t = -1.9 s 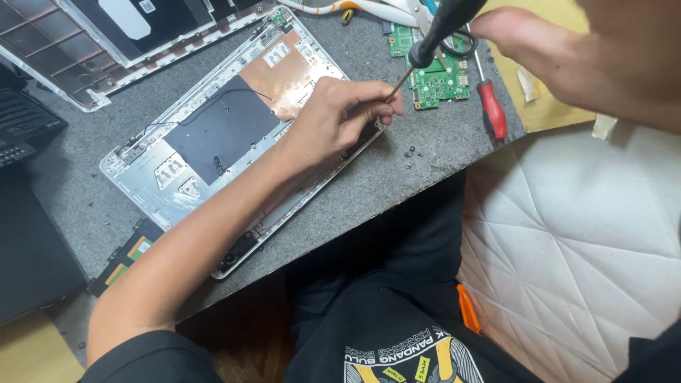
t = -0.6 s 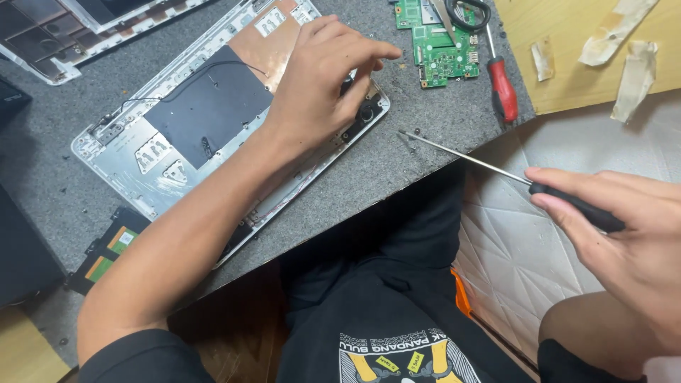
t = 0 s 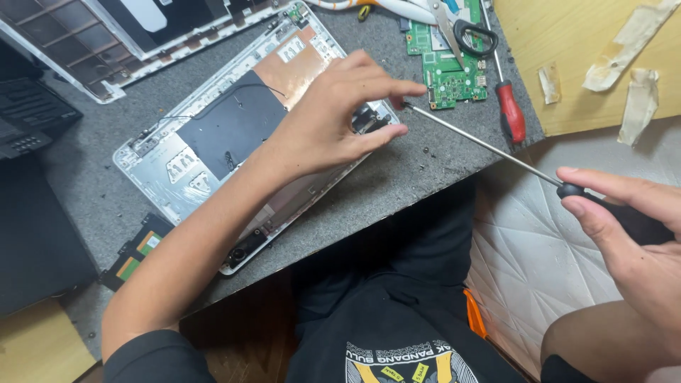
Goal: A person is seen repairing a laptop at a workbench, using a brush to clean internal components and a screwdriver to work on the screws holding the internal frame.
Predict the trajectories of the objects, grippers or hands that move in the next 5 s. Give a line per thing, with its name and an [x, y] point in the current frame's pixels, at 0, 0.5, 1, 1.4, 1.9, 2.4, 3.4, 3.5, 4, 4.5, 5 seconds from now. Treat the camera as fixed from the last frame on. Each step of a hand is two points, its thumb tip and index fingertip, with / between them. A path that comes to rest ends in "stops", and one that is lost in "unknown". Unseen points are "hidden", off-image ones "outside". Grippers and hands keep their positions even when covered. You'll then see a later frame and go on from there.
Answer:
long black-handled screwdriver: [567, 190] [598, 195] [462, 141] [474, 127] [449, 152] [457, 171] [466, 179] [487, 176] [573, 168] [558, 132] [547, 123]
tiny dark screw: [405, 104] [407, 116] [413, 132] hidden hidden hidden [338, 73] [334, 74] [350, 120] [362, 106] [351, 98]
left hand: [408, 130]/[423, 92] [410, 127]/[416, 119] [416, 131]/[412, 152] [401, 107]/[379, 139] [372, 126]/[374, 122] [354, 99]/[365, 105] [323, 68]/[333, 68] [321, 75]/[332, 70] [336, 139]/[341, 117] [350, 121]/[350, 87] [344, 105]/[346, 85]
right hand: [569, 198]/[567, 171] [589, 202]/[597, 180] [411, 130]/[415, 127] [442, 138]/[444, 134] [439, 154]/[433, 147] [443, 177]/[445, 150] [460, 185]/[470, 161] [493, 191]/[506, 170] [634, 195]/[623, 187] [636, 138]/[607, 131] [631, 119]/[596, 110]

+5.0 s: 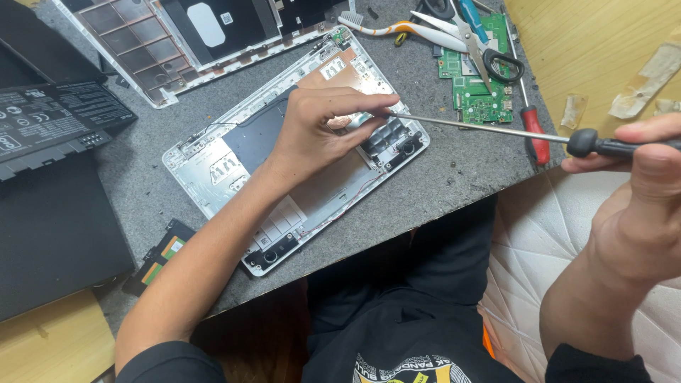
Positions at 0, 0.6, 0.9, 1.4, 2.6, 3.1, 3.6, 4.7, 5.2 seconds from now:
long black-handled screwdriver: [580, 143] [558, 141] [565, 145] [556, 130] [545, 135] [527, 136] [523, 139] [553, 133] [535, 135]
tiny dark screw: [389, 113] [389, 109] [384, 106] [389, 117] [407, 140] [406, 155] hidden hidden hidden
left hand: [386, 118]/[394, 99] [384, 113]/[389, 106] [376, 112]/[380, 108] [383, 123]/[381, 118] [399, 154]/[412, 119] [398, 172]/[415, 135] [395, 170]/[398, 154] [397, 169]/[384, 161] [400, 167]/[387, 161]
right hand: [664, 140]/[626, 133] [626, 129]/[667, 136] [639, 143]/[674, 142] [568, 127]/[578, 107] [564, 117]/[534, 119] [522, 116]/[514, 125] [523, 119]/[508, 129] [560, 106]/[539, 117] [536, 114]/[524, 121]

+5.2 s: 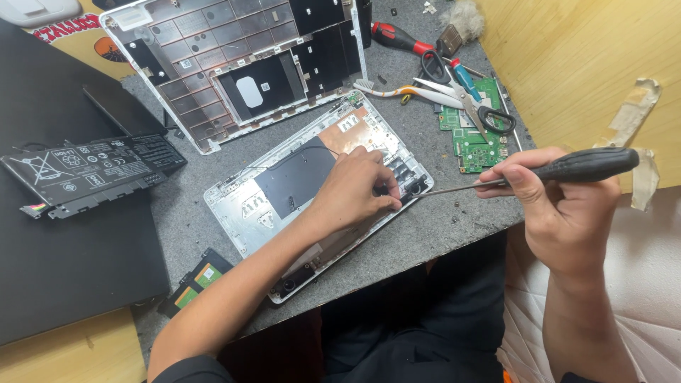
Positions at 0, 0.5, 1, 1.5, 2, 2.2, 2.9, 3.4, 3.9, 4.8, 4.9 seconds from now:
long black-handled screwdriver: [511, 180] [501, 181] [499, 184] [493, 186] [489, 186] [490, 185] [492, 185] [495, 186] [496, 186] [490, 187] [489, 186]
right hand: [509, 163]/[502, 168] [499, 164]/[493, 169] [496, 168]/[490, 171] [489, 171]/[483, 175] [486, 171]/[481, 176] [487, 170]/[481, 175] [492, 170]/[485, 174] [495, 171]/[489, 174] [495, 170]/[490, 174] [489, 172]/[484, 175] [489, 171]/[484, 175]

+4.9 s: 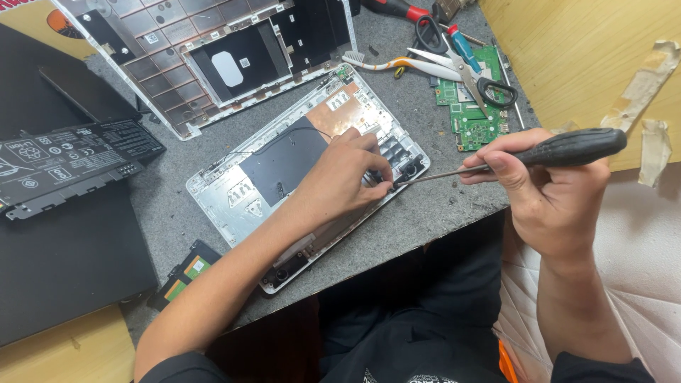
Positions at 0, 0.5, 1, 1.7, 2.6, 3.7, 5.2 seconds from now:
long black-handled screwdriver: [491, 167] [495, 165] [497, 164] [506, 166] [501, 166] [505, 166] [495, 167]
left hand: [391, 185]/[388, 188] [397, 196]/[388, 186] [395, 192]/[382, 181] [389, 186]/[384, 182] [390, 185]/[388, 183] [400, 199]/[395, 181] [395, 197]/[393, 184]
right hand: [490, 151]/[485, 155] [494, 149]/[487, 153] [496, 147]/[488, 152] [504, 148]/[497, 153] [498, 149]/[489, 153] [508, 147]/[494, 153] [493, 149]/[487, 155]

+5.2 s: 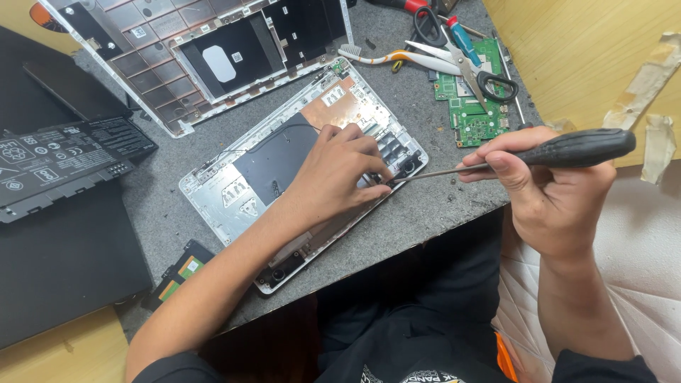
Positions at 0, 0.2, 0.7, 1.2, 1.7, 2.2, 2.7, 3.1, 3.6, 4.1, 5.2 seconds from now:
long black-handled screwdriver: [493, 165] [493, 165] [493, 165] [490, 168] [464, 154] [424, 142] [440, 159] [432, 164] [451, 156] [457, 153] [587, 172]
left hand: [391, 195]/[389, 181] [392, 193]/[388, 184] [393, 193]/[389, 183] [389, 186]/[386, 183] [387, 186]/[386, 184] [402, 187]/[402, 170] [406, 187]/[422, 177] [401, 188]/[422, 179] [414, 184]/[423, 179] [419, 192]/[424, 178] [372, 127]/[394, 122]
right hand: [491, 147]/[484, 152] [493, 148]/[484, 151] [492, 146]/[483, 153] [487, 150]/[479, 155] [439, 148]/[450, 149] [397, 147]/[416, 141] [461, 166]/[460, 118] [431, 168]/[454, 104] [424, 139]/[495, 138] [456, 148]/[517, 142] [565, 184]/[607, 161]

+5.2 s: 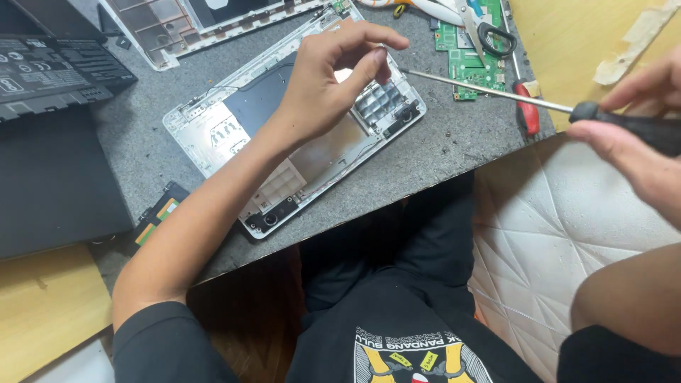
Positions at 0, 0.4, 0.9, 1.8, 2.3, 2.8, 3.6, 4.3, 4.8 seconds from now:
long black-handled screwdriver: [583, 113] [547, 155] [583, 182] [592, 154] [620, 170] [607, 167] [495, 129] [349, 135] [303, 148]
tiny dark screw: hidden hidden [445, 150] [413, 145] [441, 141] [439, 138] [307, 186] [199, 219] [203, 222]
left hand: [381, 50]/[403, 47] [367, 26]/[397, 26] [389, 111]/[405, 108] [426, 152]/[423, 123] [456, 154]/[455, 148] [450, 146]/[455, 137] [316, 197]/[304, 190] [218, 216]/[206, 210] [231, 213]/[217, 208]
right hand: [561, 125]/[603, 101] [575, 168]/[590, 164] [644, 175]/[620, 175] [660, 173]/[597, 158] [664, 197]/[613, 177] [660, 195]/[605, 178] [584, 108]/[544, 97] [404, 99]/[395, 93] [329, 106]/[324, 87]

